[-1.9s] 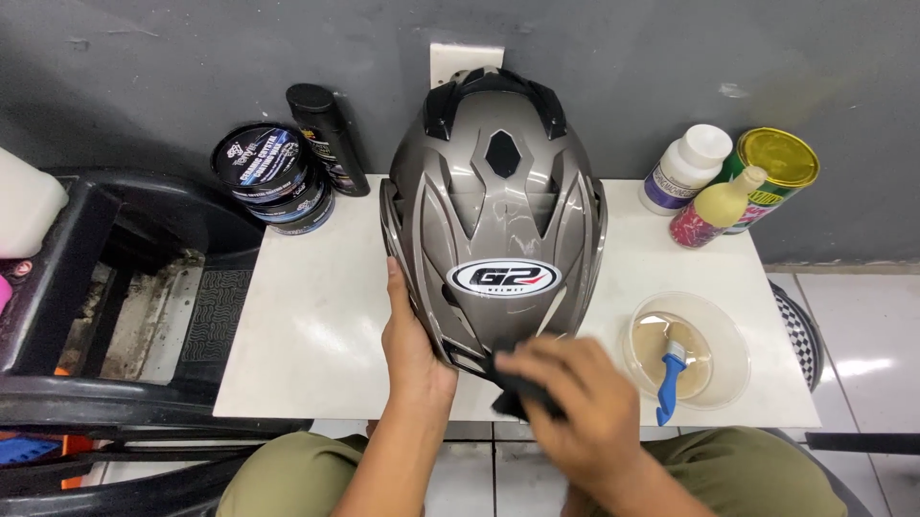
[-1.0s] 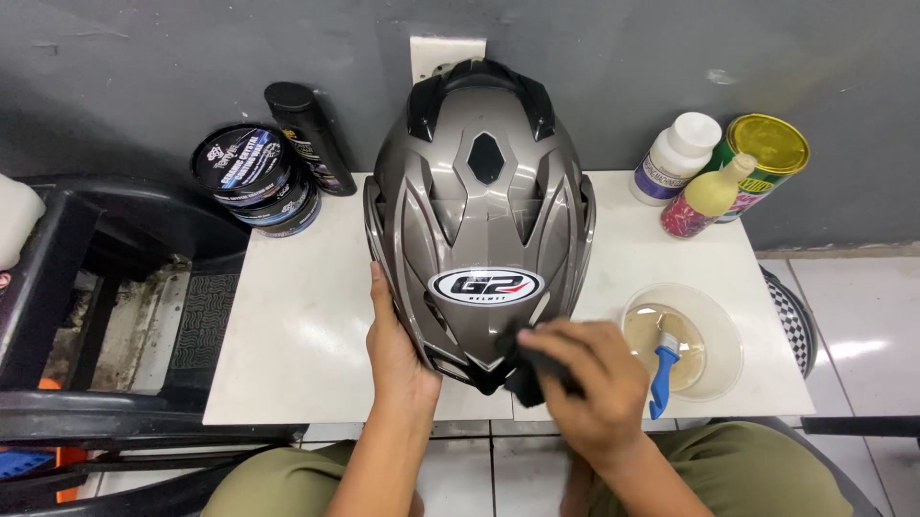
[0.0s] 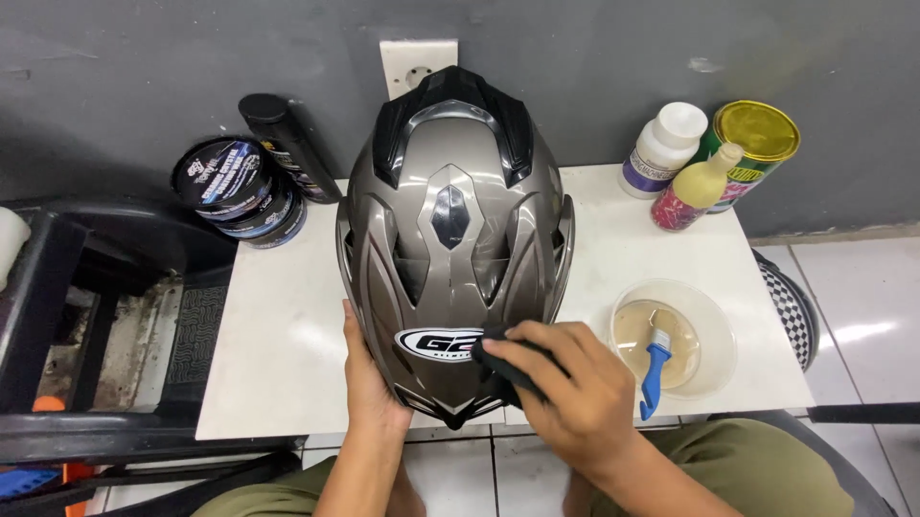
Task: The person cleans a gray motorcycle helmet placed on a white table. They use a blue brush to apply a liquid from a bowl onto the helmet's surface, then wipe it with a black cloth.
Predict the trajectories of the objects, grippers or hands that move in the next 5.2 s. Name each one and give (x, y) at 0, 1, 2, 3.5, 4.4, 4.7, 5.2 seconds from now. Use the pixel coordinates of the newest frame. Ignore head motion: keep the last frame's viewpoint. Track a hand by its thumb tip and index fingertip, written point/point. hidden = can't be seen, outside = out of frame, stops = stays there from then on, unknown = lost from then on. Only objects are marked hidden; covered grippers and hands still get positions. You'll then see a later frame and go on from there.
black cloth: (506, 369) (562, 248) (507, 353) (469, 390) (532, 356) (527, 348) (537, 323)
right hand: (529, 340)/(495, 330) (559, 221)/(554, 207) (508, 364)/(478, 368) (471, 396)/(444, 392) (522, 344)/(502, 341) (534, 331)/(515, 321) (543, 299)/(525, 295)

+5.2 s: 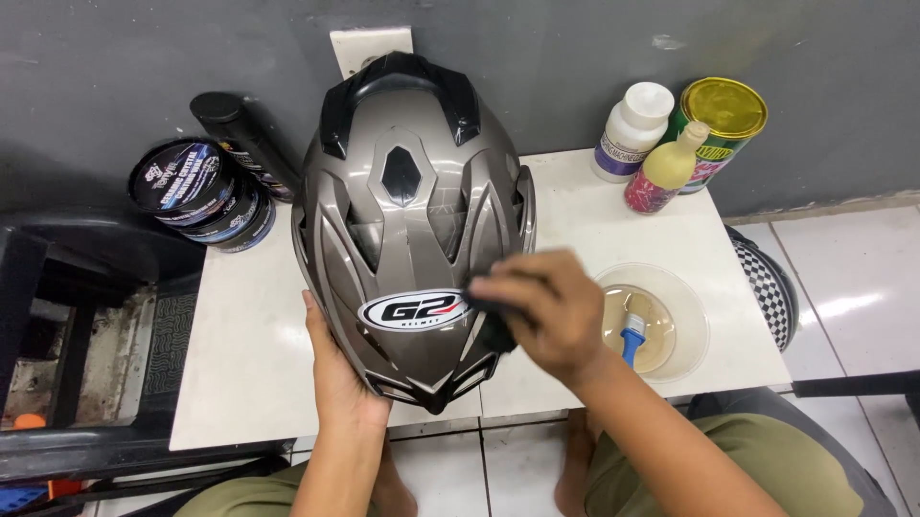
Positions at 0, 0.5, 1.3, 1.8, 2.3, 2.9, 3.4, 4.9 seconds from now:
gray motorcycle helmet: (413, 231) (408, 235) (407, 248) (407, 251) (410, 253) (405, 249) stops
black cloth: (493, 316) (487, 298) (502, 232) (458, 296) (494, 308) (537, 232) (529, 297) (525, 318)
left hand: (304, 293)/(350, 271) (309, 299)/(350, 273) (307, 306)/(357, 286) (305, 309)/(358, 289) (306, 308)/(355, 293) (311, 305)/(361, 284) (307, 302)/(357, 281) (302, 302)/(346, 278)
right hand: (499, 292)/(479, 288) (499, 276)/(474, 270) (504, 208)/(488, 192) (475, 273)/(454, 258) (501, 293)/(486, 277) (544, 214)/(531, 199) (540, 273)/(533, 255) (533, 288)/(529, 273)

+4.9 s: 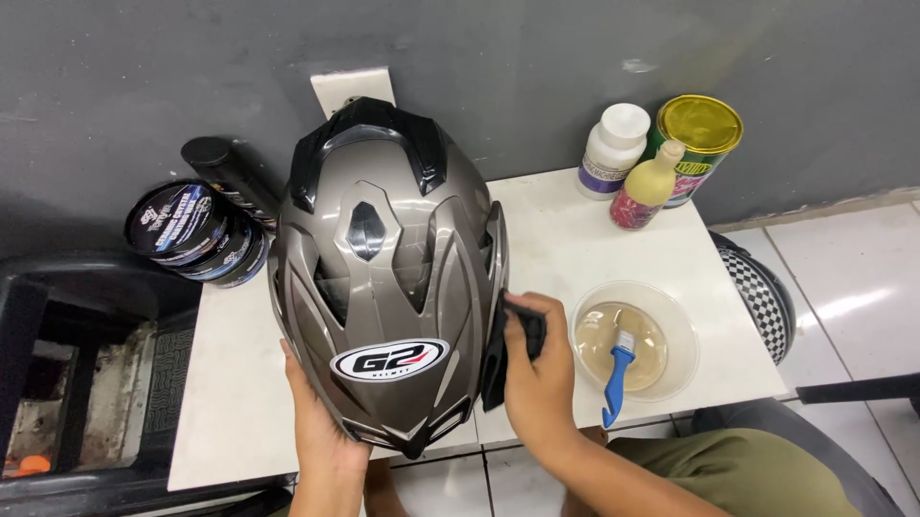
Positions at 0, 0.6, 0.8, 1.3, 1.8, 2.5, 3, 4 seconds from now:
black cloth: (509, 345) (492, 380) (508, 343) (450, 411) (449, 326) (357, 308) (319, 421) (280, 292)
left hand: (286, 340)/(332, 312) (283, 342)/(331, 319) (289, 346)/(334, 325) (291, 353)/(334, 336) (293, 353)/(337, 336) (292, 353)/(332, 336) (300, 359)/(339, 348) (313, 366)/(348, 366)
right hand: (515, 314)/(511, 299) (504, 357)/(500, 336) (520, 318)/(522, 303) (468, 395)/(453, 400) (444, 319)/(439, 308) (362, 292)/(335, 281) (323, 409)/(307, 392) (285, 275)/(261, 260)

